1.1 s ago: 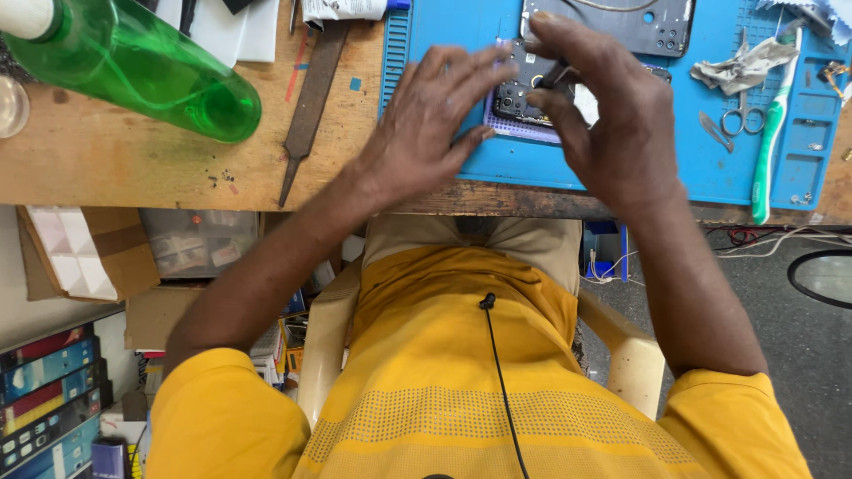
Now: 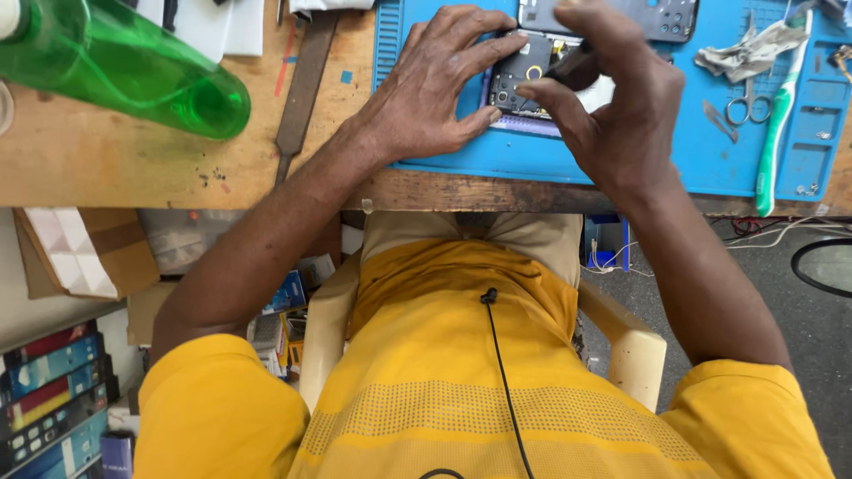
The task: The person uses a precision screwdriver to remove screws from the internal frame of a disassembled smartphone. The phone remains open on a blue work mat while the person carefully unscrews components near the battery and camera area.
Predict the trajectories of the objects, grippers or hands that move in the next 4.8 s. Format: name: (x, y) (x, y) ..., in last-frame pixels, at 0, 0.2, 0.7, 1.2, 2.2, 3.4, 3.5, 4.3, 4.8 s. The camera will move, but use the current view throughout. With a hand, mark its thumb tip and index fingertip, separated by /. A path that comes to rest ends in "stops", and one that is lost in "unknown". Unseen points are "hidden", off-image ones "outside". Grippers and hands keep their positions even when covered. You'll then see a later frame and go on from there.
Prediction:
precision screwdriver: (570, 61) (582, 51) (562, 59) (635, 60) (648, 67) (651, 4) stops
left hand: (490, 115)/(520, 35) (492, 114)/(520, 34) (492, 113)/(522, 34) (483, 106)/(520, 34) (497, 119)/(522, 40) (500, 122)/(527, 49) stops
right hand: (533, 79)/(581, 11) (536, 73)/outside (533, 89)/(571, 31) (583, 70)/(688, 6) (625, 77)/(745, 16) (632, 17)/outside (632, 16)/outside (638, 11)/outside (639, 4)/outside

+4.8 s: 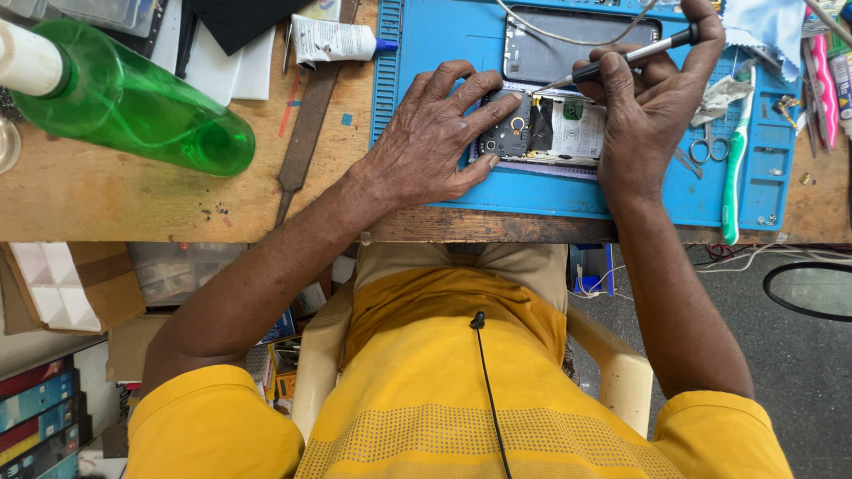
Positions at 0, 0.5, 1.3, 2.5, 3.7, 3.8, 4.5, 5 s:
precision screwdriver: (618, 61) (616, 63) (560, 54) (569, 42) outside outside (684, 195) (622, 181)
opened smartphone with exposed battery: (558, 128) (558, 128) (557, 128) (559, 129) (529, 124) stops
left hand: (488, 162)/(511, 98) (489, 160)/(512, 97) (488, 159)/(497, 79) (486, 161)/(498, 81) (445, 168)/(428, 84) (444, 169)/(426, 84) (523, 187)/(526, 171) (521, 193)/(525, 180)
right hand: (607, 60)/(688, 14) (587, 67)/(666, 23) (544, 63)/(579, 17) (541, 53)/(577, 33) outside outside (680, 192)/(777, 189) (609, 178)/(698, 159)

